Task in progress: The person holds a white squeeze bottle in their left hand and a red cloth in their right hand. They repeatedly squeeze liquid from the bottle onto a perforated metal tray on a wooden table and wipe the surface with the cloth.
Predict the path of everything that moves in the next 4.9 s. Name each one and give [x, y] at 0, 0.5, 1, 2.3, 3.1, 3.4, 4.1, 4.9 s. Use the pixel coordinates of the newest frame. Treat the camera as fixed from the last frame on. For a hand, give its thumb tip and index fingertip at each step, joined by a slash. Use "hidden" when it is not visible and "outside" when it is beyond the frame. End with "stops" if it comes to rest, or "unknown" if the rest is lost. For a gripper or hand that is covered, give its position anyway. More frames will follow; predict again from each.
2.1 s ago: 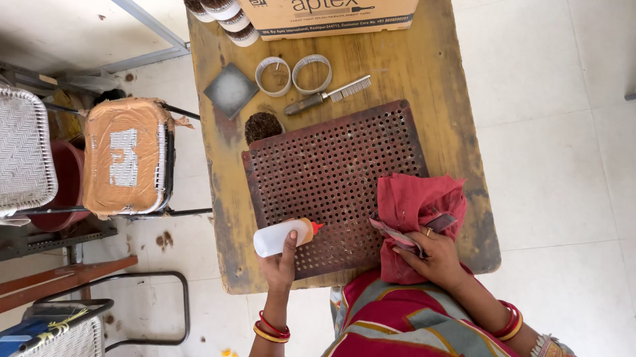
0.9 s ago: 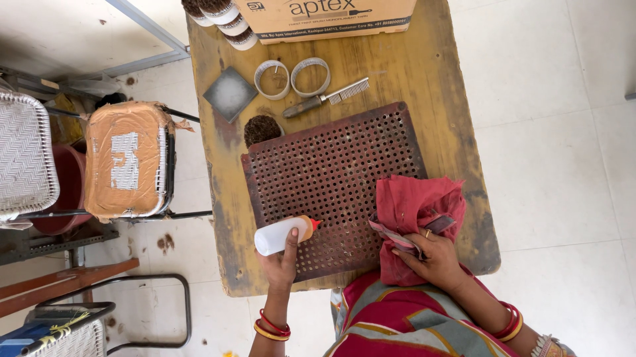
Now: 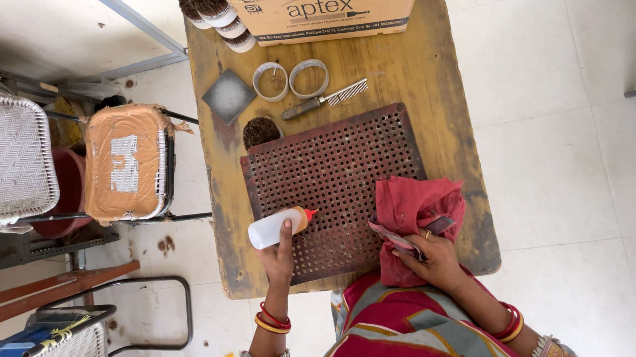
white squeeze bottle with red nozzle: [279, 227] [280, 225] [279, 219] [279, 213] [277, 207] [277, 201] [275, 195] [273, 189]
left hand: [287, 223]/[283, 214] [289, 221]/[286, 215] [287, 214]/[280, 208] [289, 207]/[285, 203] [286, 201]/[282, 198] [284, 196]/[279, 191] [281, 189]/[276, 185] [279, 183]/[273, 179]

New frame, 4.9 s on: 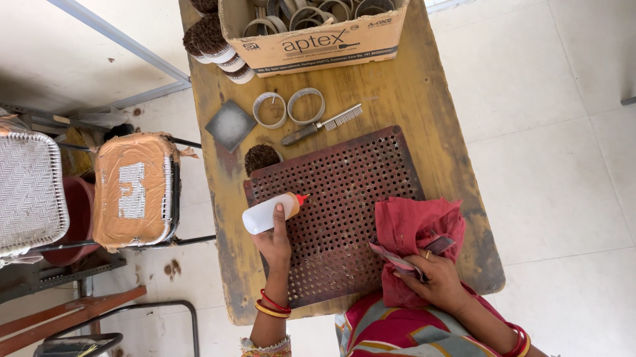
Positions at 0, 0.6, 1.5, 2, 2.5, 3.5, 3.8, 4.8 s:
white squeeze bottle with red nozzle: [272, 213] [276, 210] [276, 205] [273, 199] [271, 195] [272, 188] [273, 187] [274, 181]
left hand: [278, 207]/[272, 203] [283, 204]/[279, 201] [283, 200]/[278, 196] [278, 195]/[276, 190] [275, 189]/[258, 180] [277, 182]/[271, 178] [278, 181]/[273, 176] [280, 175]/[280, 173]

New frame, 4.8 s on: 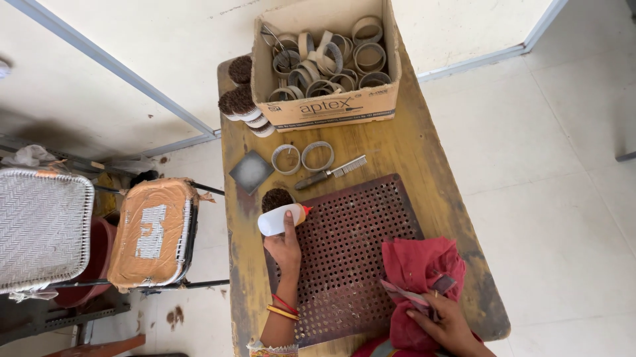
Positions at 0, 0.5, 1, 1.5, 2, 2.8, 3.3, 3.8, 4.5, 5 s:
white squeeze bottle with red nozzle: [282, 219] [360, 295] [355, 301] [269, 266] [284, 270] [290, 279] [250, 225] [257, 217] stops
red cloth with striped border: [420, 282] [424, 300] [410, 285] [332, 252] [337, 252] [336, 255] [359, 260] [361, 269] [357, 270] [357, 272]
left hand: [288, 214]/[288, 213] [358, 289]/[360, 282] [357, 298]/[357, 289] [262, 265]/[270, 252] [280, 268]/[293, 258] [291, 274]/[311, 265] [249, 216]/[262, 211] [262, 207]/[266, 206] [264, 206]/[266, 205] [268, 208]/[268, 207]
right hand: [412, 315]/[414, 303] [431, 322]/[432, 308] [418, 317]/[418, 303] [344, 240]/[331, 234] [338, 263]/[331, 254] [337, 270]/[341, 265] [375, 273]/[373, 266] [377, 285]/[378, 278] [374, 287]/[375, 278] [374, 290]/[375, 283]

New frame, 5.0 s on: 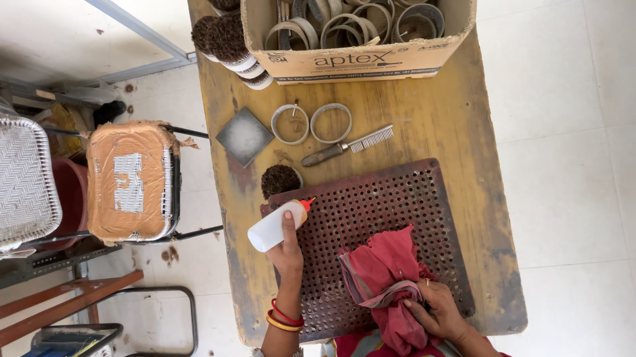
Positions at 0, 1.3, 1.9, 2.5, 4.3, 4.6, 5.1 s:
white squeeze bottle with red nozzle: [278, 225] [286, 227] [287, 232] [286, 239] [289, 237] [288, 246] [287, 251]
red cloth with striped border: [387, 281] [385, 281] [386, 280] [385, 281] [387, 294] [387, 294] [415, 292]
left hand: [287, 215]/[286, 208] [295, 218]/[291, 214] [295, 223]/[292, 218] [294, 232]/[291, 228] [299, 232]/[298, 227] [297, 241]/[297, 234] [295, 242]/[295, 235]
right hand: [407, 303]/[407, 294] [404, 303]/[404, 292] [404, 301]/[406, 291] [403, 302]/[406, 293] outside [379, 326]/[382, 278] [459, 282]/[446, 277]

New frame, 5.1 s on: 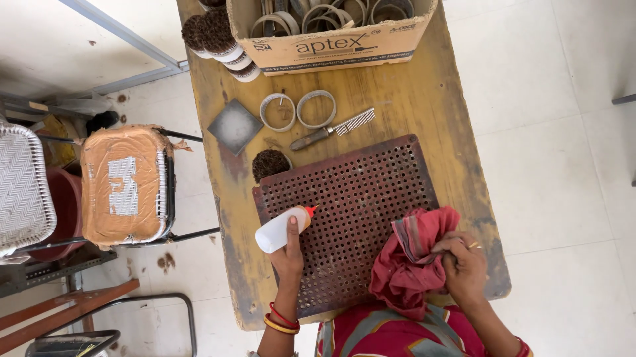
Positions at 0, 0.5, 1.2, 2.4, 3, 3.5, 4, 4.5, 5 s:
white squeeze bottle with red nozzle: [284, 229] [282, 233] [286, 234] [287, 245] [290, 250] [294, 250] [291, 256] stops
left hand: [292, 220]/[291, 215] [292, 225]/[290, 218] [295, 226]/[292, 219] [296, 238]/[293, 233] [299, 243]/[297, 237] [303, 242]/[300, 234] [299, 250]/[297, 241] stops
right hand: [452, 252]/[439, 247] [441, 253]/[431, 248] [440, 251]/[431, 246] [437, 248]/[429, 242] stops

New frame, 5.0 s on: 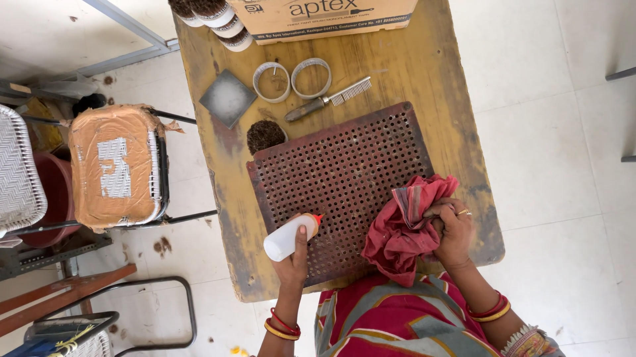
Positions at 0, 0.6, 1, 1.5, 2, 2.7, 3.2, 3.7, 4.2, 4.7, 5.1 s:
white squeeze bottle with red nozzle: [292, 236] [293, 240] [293, 245] [293, 246] [295, 250] [296, 250] [286, 249] [283, 245] [286, 244] [280, 240] [281, 239]
left hand: [301, 228]/[298, 217] [302, 232]/[301, 220] [305, 237]/[301, 224] [303, 237]/[301, 225] [306, 244]/[303, 231] [308, 243]/[302, 229] [298, 242]/[297, 231] [293, 238]/[292, 226] [297, 237]/[294, 225] [290, 232]/[289, 221] [293, 232]/[289, 220]

